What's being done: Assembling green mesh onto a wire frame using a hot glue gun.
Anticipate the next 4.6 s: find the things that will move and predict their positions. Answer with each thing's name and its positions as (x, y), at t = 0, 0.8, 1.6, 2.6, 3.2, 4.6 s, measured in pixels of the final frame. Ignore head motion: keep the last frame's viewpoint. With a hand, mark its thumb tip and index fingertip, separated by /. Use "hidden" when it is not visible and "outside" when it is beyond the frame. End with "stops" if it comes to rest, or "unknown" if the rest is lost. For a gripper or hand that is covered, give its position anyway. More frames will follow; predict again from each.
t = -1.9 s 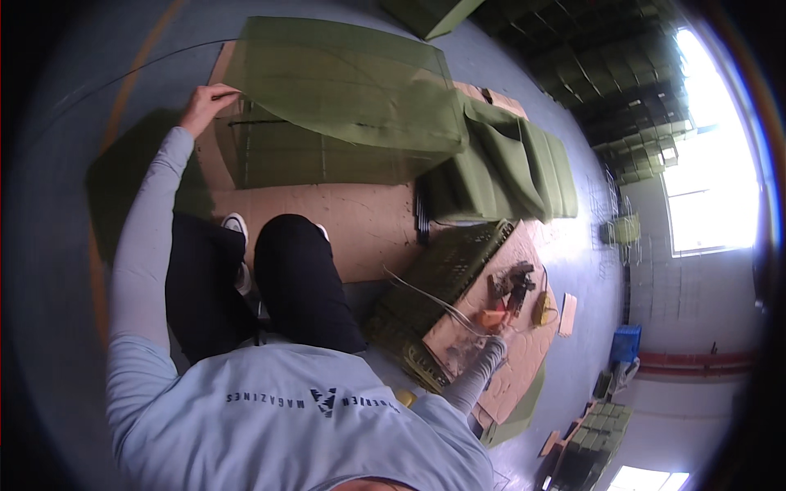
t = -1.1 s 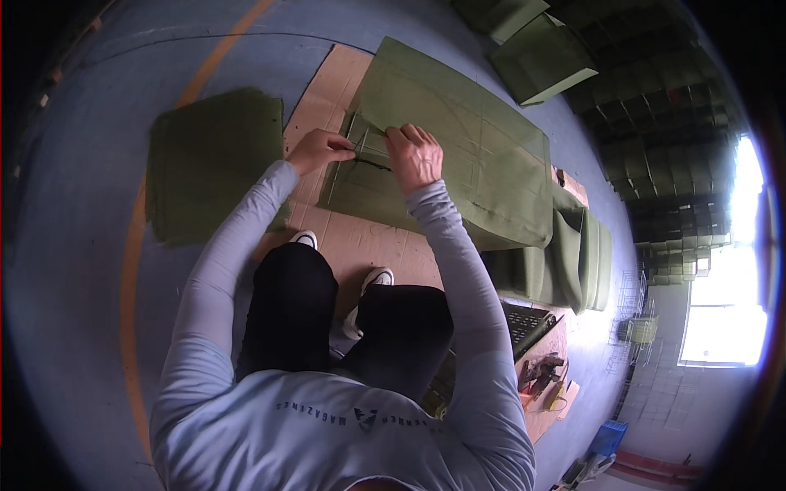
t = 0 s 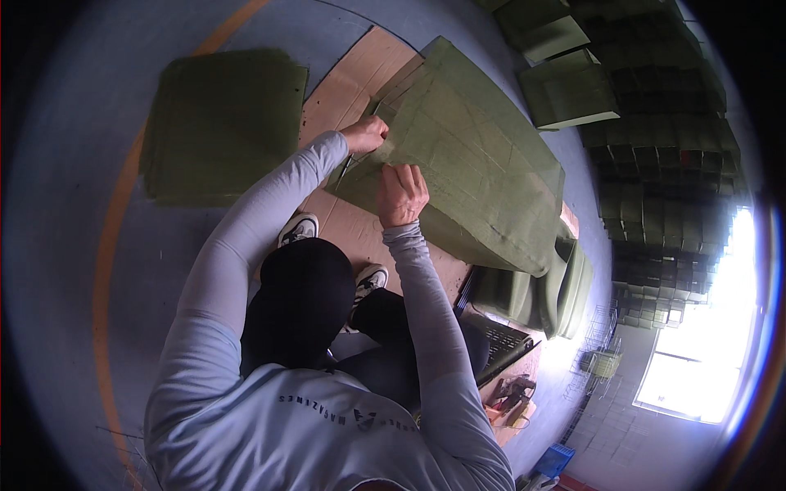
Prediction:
left hand: (383, 145)/(382, 147) (383, 147)/(383, 149) (384, 160)/(365, 167) (377, 163)/(358, 161) (382, 170)/(366, 176) (397, 205)/(424, 152)
right hand: (388, 177)/(388, 170) (384, 179)/(385, 173) (378, 178)/(380, 172) (394, 187)/(385, 188) (388, 178)/(382, 187) (378, 175)/(376, 173)

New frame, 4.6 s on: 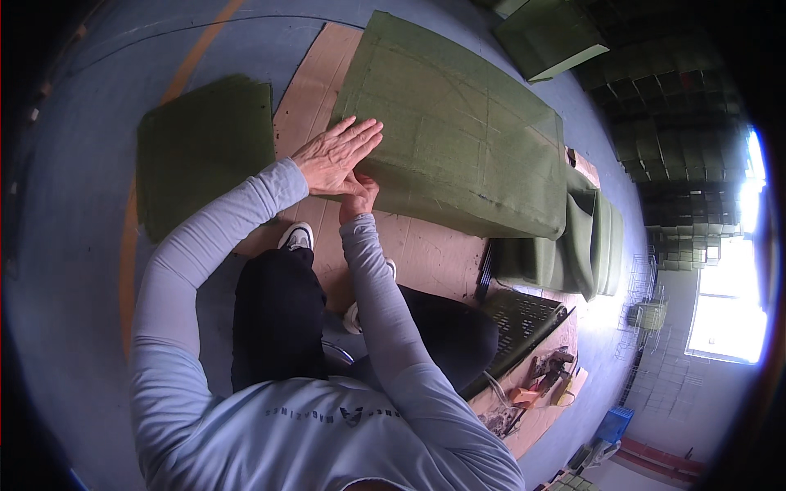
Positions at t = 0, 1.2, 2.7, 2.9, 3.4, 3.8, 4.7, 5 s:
left hand: (365, 197)/(379, 134) (367, 196)/(376, 134) (397, 196)/(417, 140) (394, 198)/(416, 142) (396, 199)/(416, 144) (403, 201)/(427, 150) (414, 209)/(439, 155) (413, 208)/(436, 151)
right hand: (349, 170)/(348, 168) (365, 168)/(366, 164) (379, 173)/(374, 176) (391, 179)/(385, 180) (397, 174)/(400, 168) (398, 180)/(397, 179) (414, 177)/(412, 177) (410, 178)/(413, 167)

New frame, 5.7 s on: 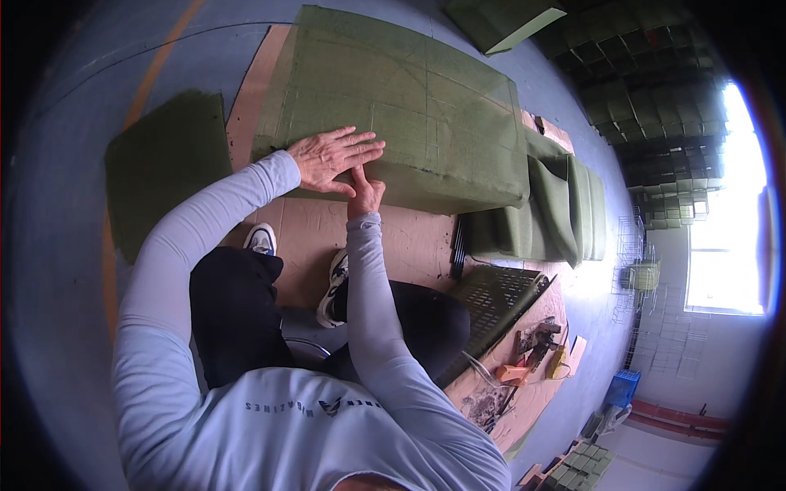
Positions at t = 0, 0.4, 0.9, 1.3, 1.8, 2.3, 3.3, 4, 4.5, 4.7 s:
left hand: (351, 200)/(378, 152) (366, 194)/(387, 143) (370, 193)/(389, 141) unknown
right hand: (356, 164)/(355, 159) (355, 168)/(353, 160) (364, 169)/(360, 165) (373, 177)/(370, 177) (371, 170)/(367, 175) (385, 170)/(381, 172) (390, 172)/(385, 178) (403, 174)/(397, 175) (411, 175)/(406, 175) (410, 174)/(406, 175)

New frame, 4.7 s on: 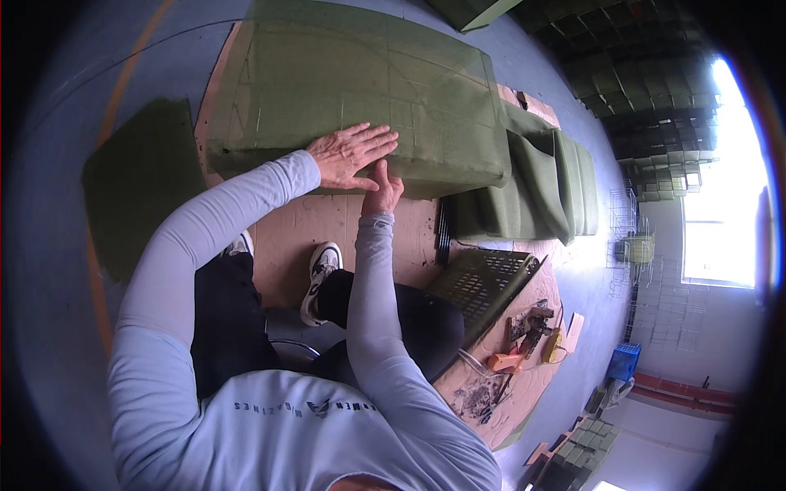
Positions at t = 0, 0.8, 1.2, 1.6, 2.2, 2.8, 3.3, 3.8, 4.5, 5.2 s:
green mesh sheet: (366, 86) (368, 89) (371, 89) (365, 87) (371, 88) (366, 85) (369, 88) (360, 87) (399, 100) (415, 104)
right hand: (382, 163)/(378, 164) (458, 124)/(453, 122) (402, 138)/(425, 110) (397, 152)/(431, 124) (404, 142)/(430, 117) (380, 129)/(403, 103) (367, 143)/(396, 111) (343, 152)/(356, 115) (341, 149)/(358, 120) (388, 163)/(393, 142)

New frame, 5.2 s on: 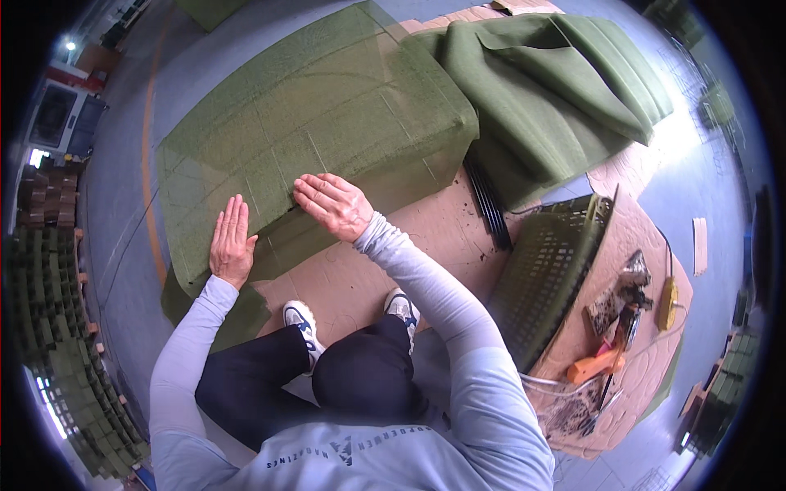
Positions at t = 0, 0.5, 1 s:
right hand: (317, 211)/(301, 192) (331, 197)/(316, 171) (341, 186)/(334, 172)

